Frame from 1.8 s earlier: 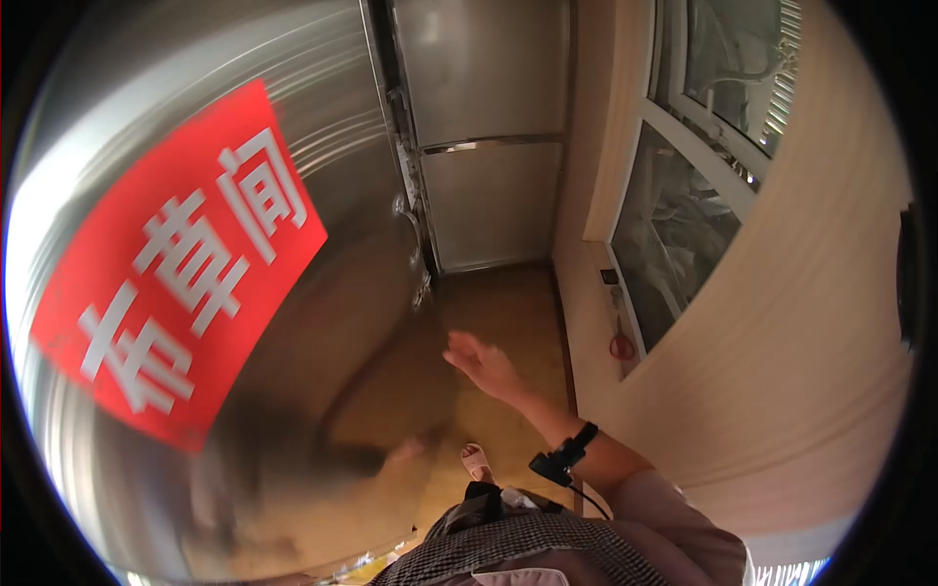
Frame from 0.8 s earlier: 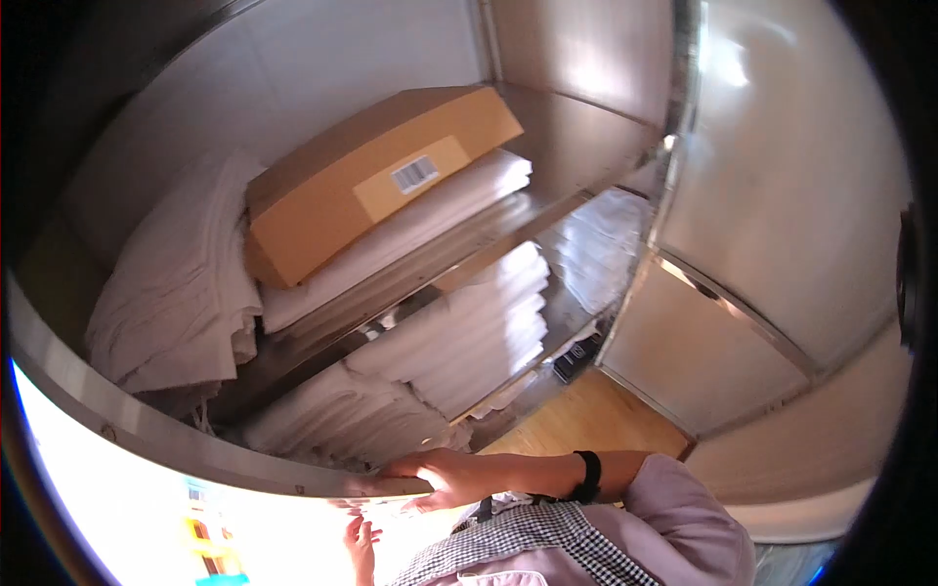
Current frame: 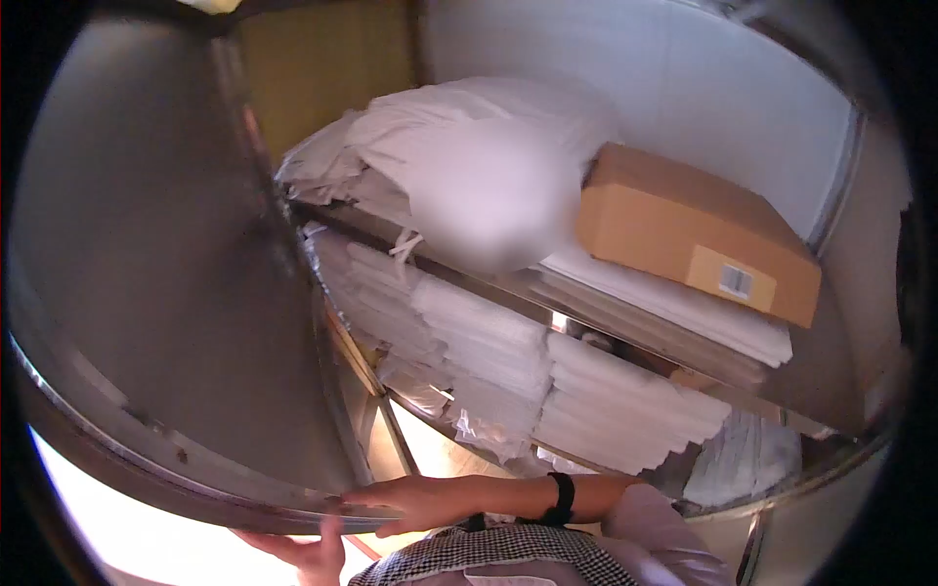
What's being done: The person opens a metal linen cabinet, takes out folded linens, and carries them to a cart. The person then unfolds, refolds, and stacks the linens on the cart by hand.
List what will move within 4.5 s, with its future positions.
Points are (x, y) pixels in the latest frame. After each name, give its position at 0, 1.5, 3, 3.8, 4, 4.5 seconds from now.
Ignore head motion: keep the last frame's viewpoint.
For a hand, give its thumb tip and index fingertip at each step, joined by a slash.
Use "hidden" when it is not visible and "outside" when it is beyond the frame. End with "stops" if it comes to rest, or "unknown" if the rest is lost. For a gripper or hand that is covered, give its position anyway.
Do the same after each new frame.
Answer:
stainless steel cabinet door with red sign: (183, 322) (229, 363) stops
bunch of white towels with gold embroidery: (322, 154) (283, 155) (289, 160) (287, 160) (288, 158) hidden
left hand: (302, 505)/(223, 504) (164, 489)/(150, 496) (157, 485)/(138, 489) (155, 482)/(135, 483) (157, 488)/(139, 489) unknown
right hand: (381, 532)/(348, 496) (335, 136)/(334, 129) (334, 139)/(339, 128) (343, 148)/(336, 136) (334, 144)/(342, 133) unknown

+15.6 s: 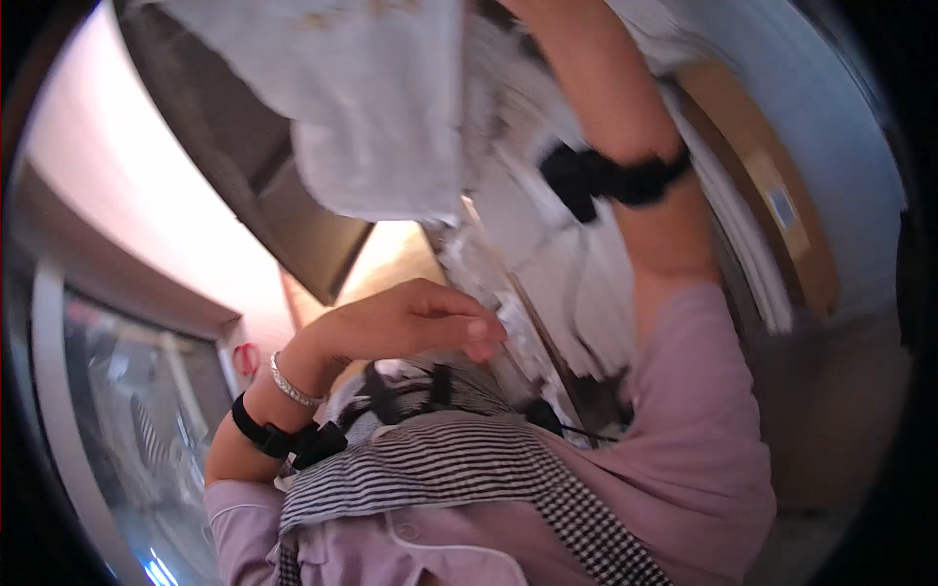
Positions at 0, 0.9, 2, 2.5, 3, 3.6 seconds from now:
stainless steel cabinet door with red sign: (242, 154) (318, 69) (574, 103) stops
bunch of white towels with gold embroidery: (374, 103) (335, 339) (290, 107) outside outside outside
left hand: (448, 315)/(467, 323) (259, 139)/(235, 134) (246, 109)/(246, 109) (255, 66)/(257, 88) unknown
right hand: outside (388, 340)/(381, 321) (306, 106)/(316, 101) outside unknown

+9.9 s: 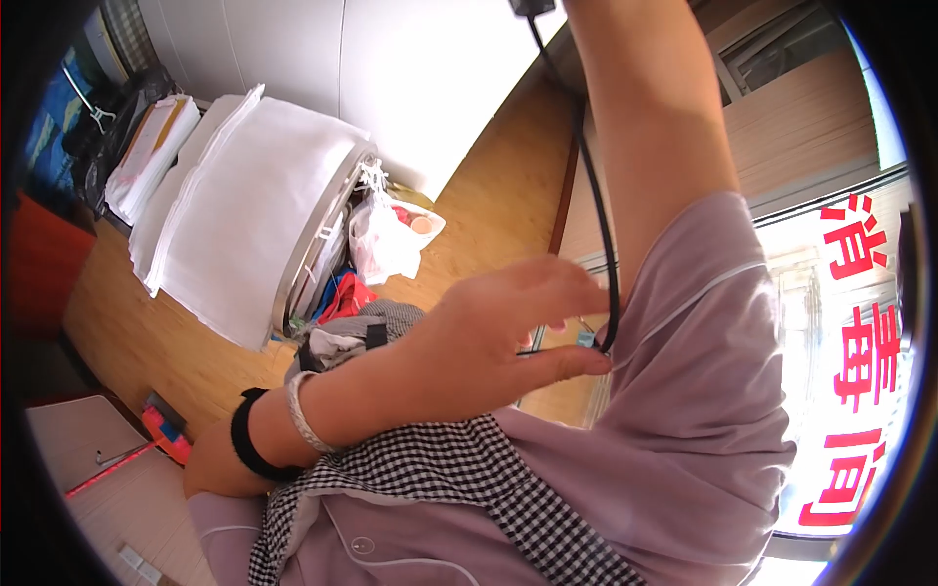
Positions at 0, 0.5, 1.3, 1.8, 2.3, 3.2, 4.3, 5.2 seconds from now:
stainless steel cabinet door with red sign: hidden hidden hidden outside outside outside outside (612, 4)

